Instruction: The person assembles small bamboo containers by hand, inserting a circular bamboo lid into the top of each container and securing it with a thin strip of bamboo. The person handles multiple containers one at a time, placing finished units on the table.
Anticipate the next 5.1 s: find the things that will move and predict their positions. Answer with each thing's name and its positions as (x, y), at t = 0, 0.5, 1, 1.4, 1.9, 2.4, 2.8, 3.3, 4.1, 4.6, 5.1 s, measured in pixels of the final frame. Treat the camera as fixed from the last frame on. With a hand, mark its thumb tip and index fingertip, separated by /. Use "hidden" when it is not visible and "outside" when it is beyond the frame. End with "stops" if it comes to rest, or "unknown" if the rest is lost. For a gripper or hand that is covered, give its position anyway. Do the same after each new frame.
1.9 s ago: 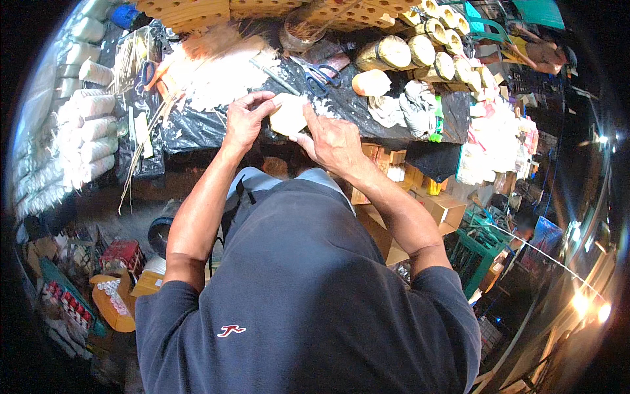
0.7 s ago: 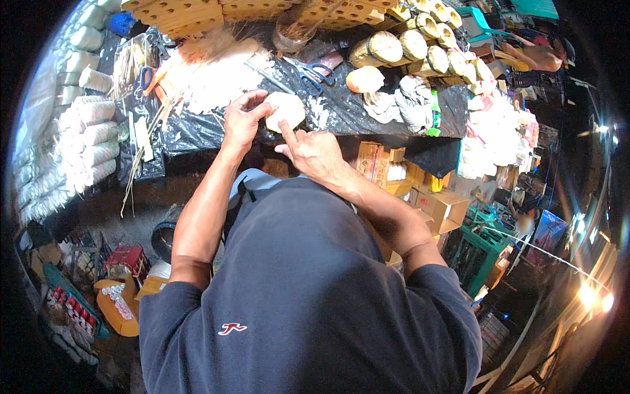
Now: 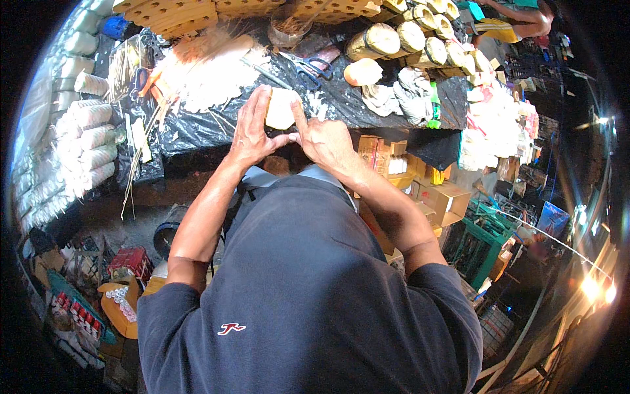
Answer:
pale yellow banded container: (282, 108) (282, 105) (297, 108) (279, 97) (301, 98) (471, 72) (503, 43) (501, 40) (481, 32) (452, 32) (448, 35)
left hand: (285, 133)/(266, 87) (289, 124)/(268, 85) (257, 90)/(286, 83) (250, 84)/(280, 76) (249, 83)/(283, 74) (445, 40)/(446, 47) (472, 25)/(474, 8) (445, 42)/(437, 42) (459, 52)/(456, 46) (455, 60)/(452, 58) (459, 64)/(454, 61)
right hand: (295, 139)/(297, 102) (301, 134)/(309, 126) (348, 136)/(353, 119) (307, 148)/(345, 89) (335, 129)/(348, 118) (474, 97)/(508, 76) (503, 49)/(517, 42) (503, 44)/(511, 37) (484, 38)/(491, 24) (459, 32)/(458, 25) (447, 47)/(447, 24)

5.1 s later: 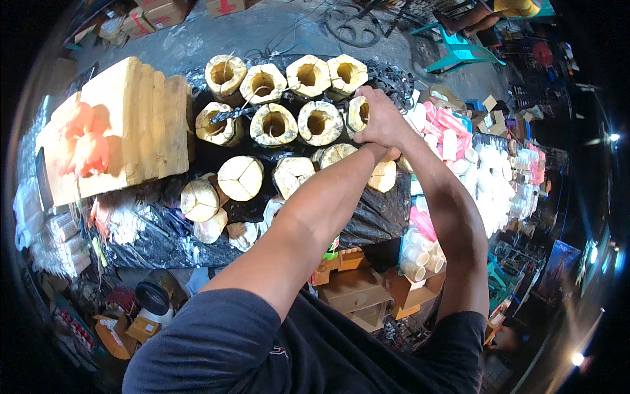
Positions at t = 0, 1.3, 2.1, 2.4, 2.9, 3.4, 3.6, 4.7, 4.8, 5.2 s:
pale yellow banded container: (202, 198) (202, 197) (150, 278) (147, 259) (143, 260) (137, 266) (137, 266) (148, 260) stops
thin bamboo strip: hidden hidden hidden hidden hidden (146, 251) (150, 256) (154, 272) (152, 272) (145, 258)
left hand: (399, 144)/(397, 136) (204, 286)/(203, 275) (145, 223)/(144, 222) (144, 222)/(143, 219) (130, 223)/(130, 221) (135, 276)/(138, 271) (138, 280)/(139, 275) (159, 270)/(148, 244) stops
right hand: (357, 136)/(358, 94) (210, 197)/(192, 180) (161, 294)/(145, 262) (155, 274)/(138, 250) (148, 273)/(133, 247) (138, 258)/(141, 256) (142, 262)/(145, 259) (145, 272)/(143, 267) stops

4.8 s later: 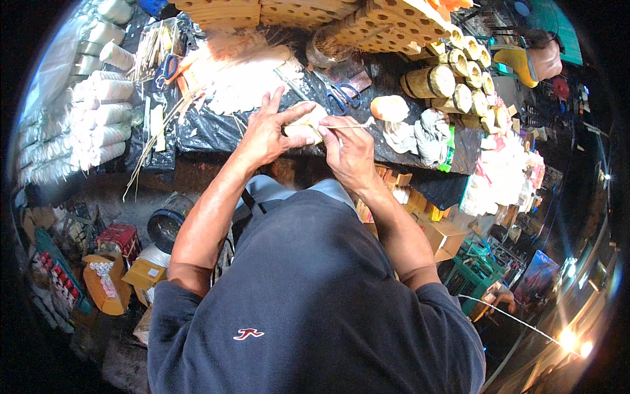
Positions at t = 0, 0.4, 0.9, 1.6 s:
thin bamboo strip: (346, 126) (345, 106) (355, 145) (366, 113)
right hand: (324, 129)/(322, 122) (320, 129)/(321, 127) (318, 140)/(318, 134) (346, 141)/(343, 137)

